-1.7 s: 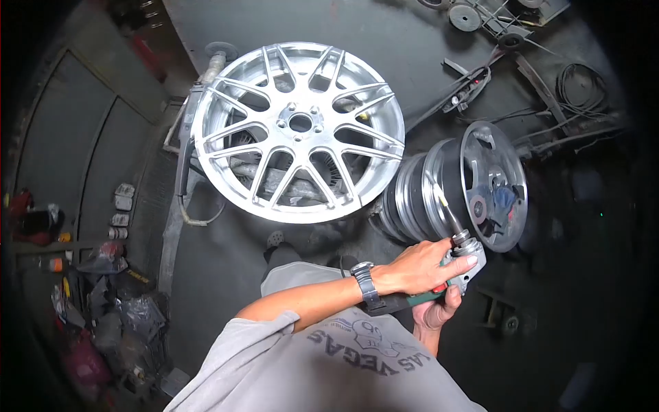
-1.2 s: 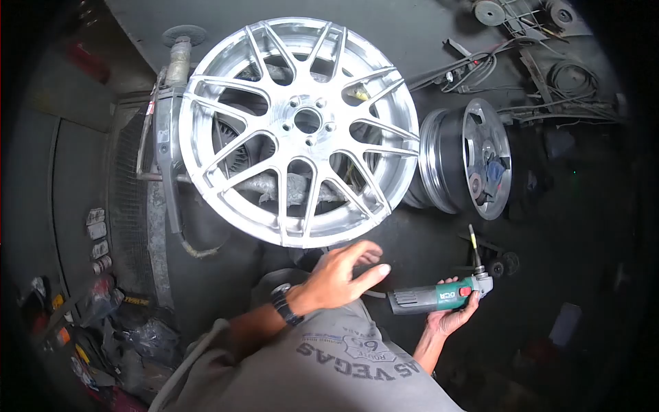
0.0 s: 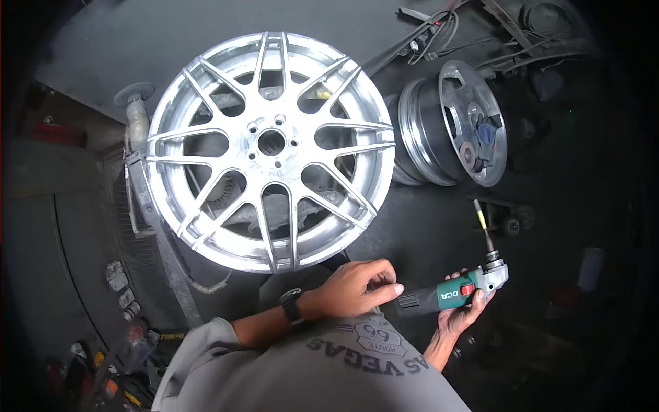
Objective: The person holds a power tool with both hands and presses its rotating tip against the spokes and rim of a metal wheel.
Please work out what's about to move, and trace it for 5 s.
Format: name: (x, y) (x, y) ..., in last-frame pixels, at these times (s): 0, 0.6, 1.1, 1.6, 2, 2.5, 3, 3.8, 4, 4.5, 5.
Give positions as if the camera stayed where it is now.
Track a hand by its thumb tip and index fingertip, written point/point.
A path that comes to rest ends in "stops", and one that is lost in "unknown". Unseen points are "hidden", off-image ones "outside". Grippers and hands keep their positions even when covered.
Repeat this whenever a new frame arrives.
green and silver angle grinder with a long bit: (468, 286) (478, 270) (468, 253) (481, 237) (485, 179) (452, 108) (469, 185) (444, 277) (440, 277) (433, 265) (452, 250)
left hand: (396, 291)/(390, 286) (448, 295)/(447, 268) (450, 282)/(442, 255) (370, 267)/(364, 261) (226, 288)/(215, 280) (270, 287)/(250, 285) (434, 233)/(420, 210) (452, 304)/(453, 277) (449, 303)/(449, 269) (438, 283)/(437, 255) (459, 268)/(453, 240)
right hand: (481, 292)/(490, 269) (487, 299)/(498, 250) (459, 279)/(460, 245) (468, 254)/(471, 224) (506, 182)/(471, 154) (469, 111)/(433, 94) (466, 213)/(452, 174) (429, 305)/(441, 261) (443, 307)/(441, 258) (436, 294)/(430, 249) (460, 284)/(446, 225)

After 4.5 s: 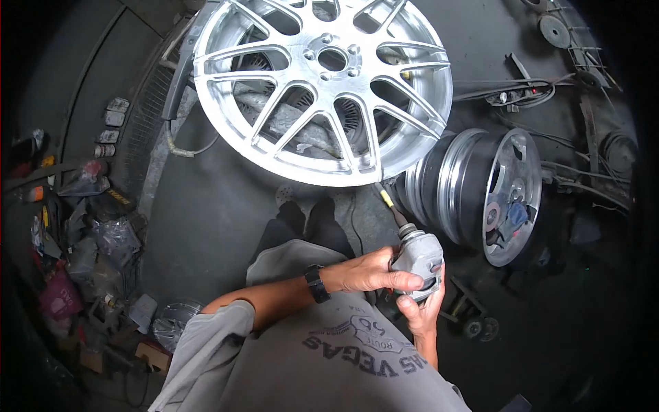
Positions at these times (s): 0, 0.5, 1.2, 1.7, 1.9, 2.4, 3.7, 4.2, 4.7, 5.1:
green and silver angle grinder with a long bit: (418, 266) (452, 257) (440, 239) (431, 237) (428, 227) (423, 210) (419, 182) (408, 167) (426, 211) (423, 255)
left hand: (417, 283)/(426, 263) (455, 279)/(456, 253) (438, 238)/(440, 252) (424, 230)/(424, 267) (419, 216)/(429, 252) (412, 187)/(430, 232) (403, 163)/(424, 215) (394, 151)/(421, 196) (418, 187)/(438, 227) (420, 236)/(430, 263)
right hand: (403, 301)/(422, 252) (444, 302)/(456, 232) (456, 272)/(446, 223) (439, 263)/(439, 237) (436, 250)/(436, 229) (436, 222)/(433, 221) (431, 187)/(433, 197) (419, 157)/(419, 178) (443, 228)/(434, 230) (436, 290)/(429, 268)

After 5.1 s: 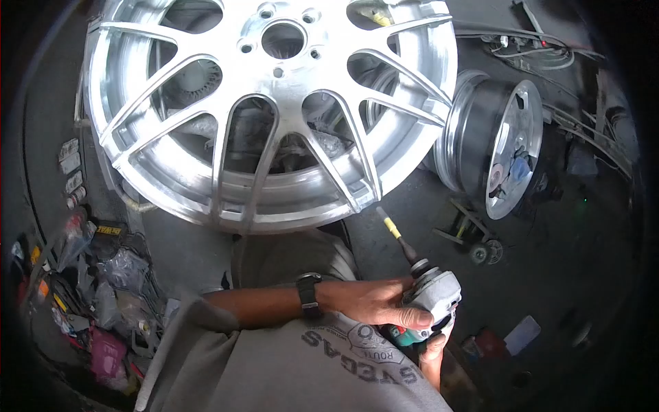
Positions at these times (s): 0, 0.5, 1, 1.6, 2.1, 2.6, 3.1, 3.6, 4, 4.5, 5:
green and silver angle grinder with a long bit: (430, 301) (417, 289) (402, 278) (391, 281) (396, 280) (406, 283) (407, 276) (418, 276) (427, 273) (427, 257) (431, 246)
left hand: (427, 321)/(436, 309) (410, 316)/(411, 290) (400, 296)/(399, 266) (401, 307)/(403, 277) (403, 299)/(397, 269) (408, 297)/(404, 272) (404, 288)/(405, 270) (411, 283)/(413, 268) (413, 276)/(424, 275) (405, 240)/(440, 244) (404, 231)/(439, 229)
right hand: (440, 342)/(436, 286) (420, 326)/(418, 271) (383, 292)/(403, 257) (372, 293)/(376, 261) (396, 299)/(387, 253) (409, 306)/(406, 257) (410, 301)/(402, 255) (421, 300)/(415, 256) (445, 303)/(428, 251) (463, 288)/(431, 238) (472, 261)/(437, 229)

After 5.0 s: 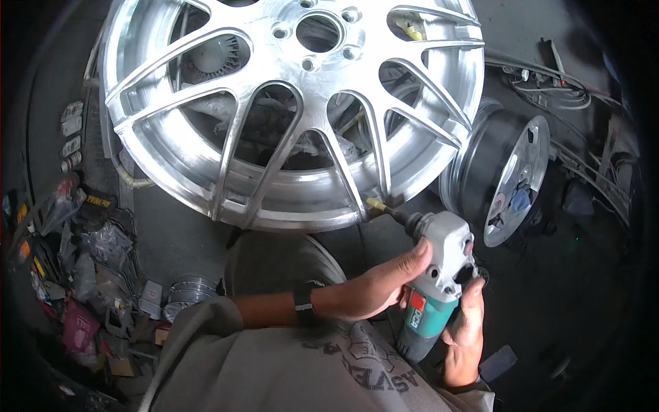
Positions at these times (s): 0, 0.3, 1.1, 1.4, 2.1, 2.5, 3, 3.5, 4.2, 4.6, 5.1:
green and silver angle grinder with a long bit: (440, 266) (443, 287) (434, 311) (427, 308) (430, 255) (447, 288) (435, 265) (435, 275) (428, 284) (426, 283) (425, 291)
left hand: (417, 247)/(447, 249) (428, 281)/(447, 288) (434, 318)/(433, 305) (422, 314)/(430, 294) (402, 228)/(455, 232) (431, 283)/(462, 288) (416, 258)/(442, 271) (413, 274)/(436, 279) (408, 285)/(420, 290) (407, 288)/(418, 292) (411, 293)/(421, 296)
right hand: (481, 285)/(444, 249) (479, 323)/(445, 271) (445, 345)/(434, 294) (434, 344)/(434, 288) (460, 285)/(445, 241) (475, 331)/(453, 270) (454, 303)/(440, 253) (455, 315)/(441, 259) (453, 324)/(435, 258) (452, 324)/(437, 257) (436, 330)/(426, 270)

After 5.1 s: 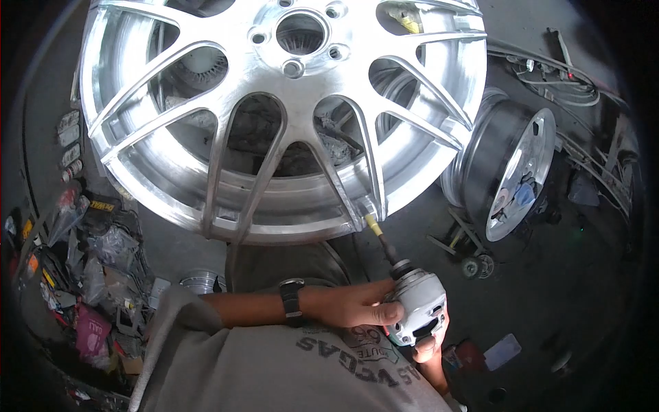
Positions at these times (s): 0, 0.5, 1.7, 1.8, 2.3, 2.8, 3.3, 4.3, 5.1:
green and silver angle grinder with a long bit: (416, 304) (418, 305) (413, 287) (418, 283) (418, 276) (417, 274) (414, 278) (417, 286) (420, 292)
left hand: (399, 310)/(413, 305) (403, 310)/(416, 306) (387, 296)/(397, 304) (393, 290)/(394, 302) (390, 280)/(403, 295) (391, 280)/(388, 295) (390, 282)/(394, 298) (391, 294)/(396, 309) (392, 296)/(404, 307)
right hand: (424, 345)/(421, 279) (425, 347)/(422, 279) (425, 334)/(423, 260) (428, 331)/(428, 260) (429, 322)/(429, 254) (425, 321)/(433, 250) (428, 324)/(424, 255) (432, 334)/(428, 259) (429, 346)/(429, 265)

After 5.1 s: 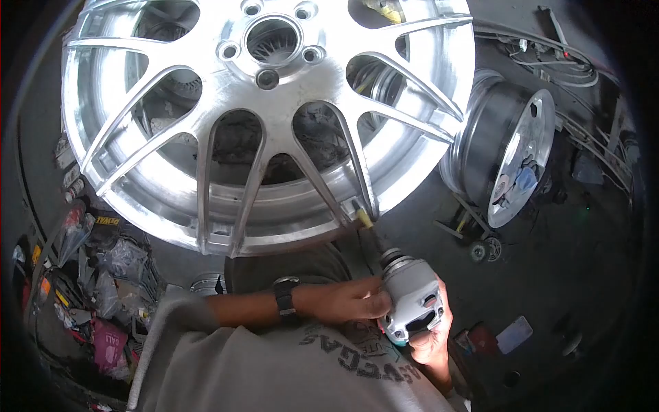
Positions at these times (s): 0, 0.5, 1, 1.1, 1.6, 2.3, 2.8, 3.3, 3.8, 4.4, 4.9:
green and silver angle grinder with a long bit: (411, 296) (415, 301) (408, 307) (402, 309) (400, 308) (399, 298) (396, 296) (388, 299) (386, 301) (385, 290) (384, 285)
left hand: (381, 302)/(399, 308) (390, 306)/(397, 313) (386, 313)/(400, 317) (382, 319)/(400, 311) (384, 327)/(395, 307) (386, 315)/(389, 290) (379, 311)/(379, 292) (375, 316)/(376, 289) (371, 316)/(382, 293) (377, 311)/(389, 286) (381, 313)/(394, 282)

